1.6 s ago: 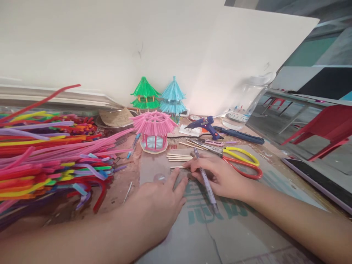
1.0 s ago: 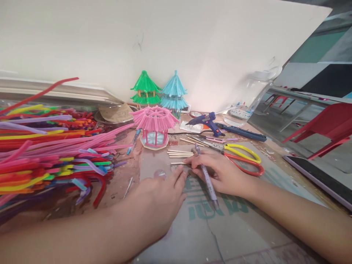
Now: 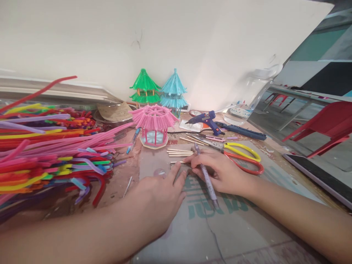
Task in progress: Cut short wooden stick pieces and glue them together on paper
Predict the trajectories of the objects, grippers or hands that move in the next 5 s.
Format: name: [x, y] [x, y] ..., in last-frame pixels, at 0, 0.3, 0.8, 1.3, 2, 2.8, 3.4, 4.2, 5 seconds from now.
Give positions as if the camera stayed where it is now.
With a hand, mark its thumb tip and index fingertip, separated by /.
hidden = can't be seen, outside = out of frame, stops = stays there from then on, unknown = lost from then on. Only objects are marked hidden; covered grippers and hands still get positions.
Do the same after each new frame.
purple pen: [206, 175] [206, 176] [206, 177] [207, 176] [205, 175] [222, 178] [218, 161] [215, 163] [215, 162]
right hand: [194, 169]/[195, 174] [194, 170]/[196, 174] [194, 169]/[195, 174] [192, 169]/[189, 169] [191, 170]/[191, 171] [195, 171]/[187, 166] [194, 162]/[194, 165] stops

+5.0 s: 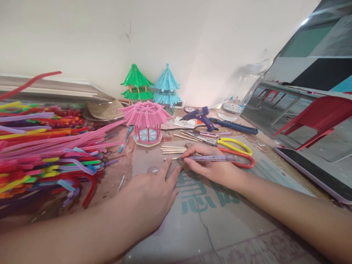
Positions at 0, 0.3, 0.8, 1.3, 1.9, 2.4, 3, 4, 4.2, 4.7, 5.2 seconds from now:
purple pen: [207, 158] [207, 157] [207, 157] [207, 157] [207, 157] [207, 157] [210, 163] [201, 148] [205, 145] [201, 162] [199, 170]
short wooden stick: hidden hidden hidden hidden hidden hidden hidden hidden [193, 136] [177, 157] [173, 158]
right hand: [186, 159]/[185, 161] [186, 159]/[184, 161] [186, 159]/[185, 161] [186, 159]/[185, 161] [186, 158]/[184, 160] [186, 158]/[184, 161] [188, 154]/[179, 153] [198, 144]/[193, 143] [198, 142]/[197, 139] [193, 156]/[190, 154] [188, 162]/[188, 166]

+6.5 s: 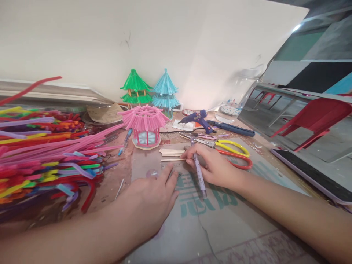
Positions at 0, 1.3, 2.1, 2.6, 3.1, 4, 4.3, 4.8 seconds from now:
purple pen: [198, 168] [198, 171] [196, 176] stops
right hand: [188, 161]/[189, 162] [188, 163]/[186, 163] [184, 169]/[186, 170] stops

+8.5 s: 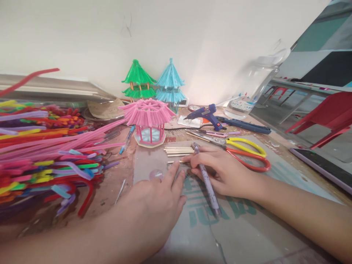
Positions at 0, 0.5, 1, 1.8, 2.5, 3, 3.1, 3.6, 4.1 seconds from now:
purple pen: [207, 180] [209, 181] [228, 160] [220, 161] [220, 161] [220, 161] [220, 161] [220, 160] [224, 167]
right hand: [193, 172]/[195, 175] [192, 171]/[192, 172] [196, 160]/[197, 162] [192, 163]/[195, 165] [193, 163]/[194, 165] [193, 162]/[194, 163] [193, 162]/[194, 163] [192, 162]/[194, 163] [195, 160]/[186, 159]

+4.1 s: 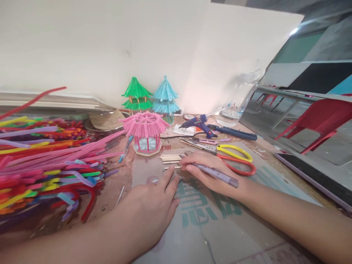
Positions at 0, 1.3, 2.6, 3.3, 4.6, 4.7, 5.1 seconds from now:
purple pen: [212, 172] [200, 174] [192, 179] stops
left hand: [172, 198]/[178, 181] [171, 205]/[177, 197] [174, 208]/[177, 191] [174, 209]/[177, 191] [176, 209]/[180, 190] [175, 209]/[179, 191] [174, 207]/[175, 190]
right hand: [187, 167]/[180, 166] [184, 168]/[180, 171] [179, 171]/[173, 172] [177, 172]/[172, 175] [179, 173]/[172, 176] [179, 173]/[172, 176] [176, 173]/[171, 174]

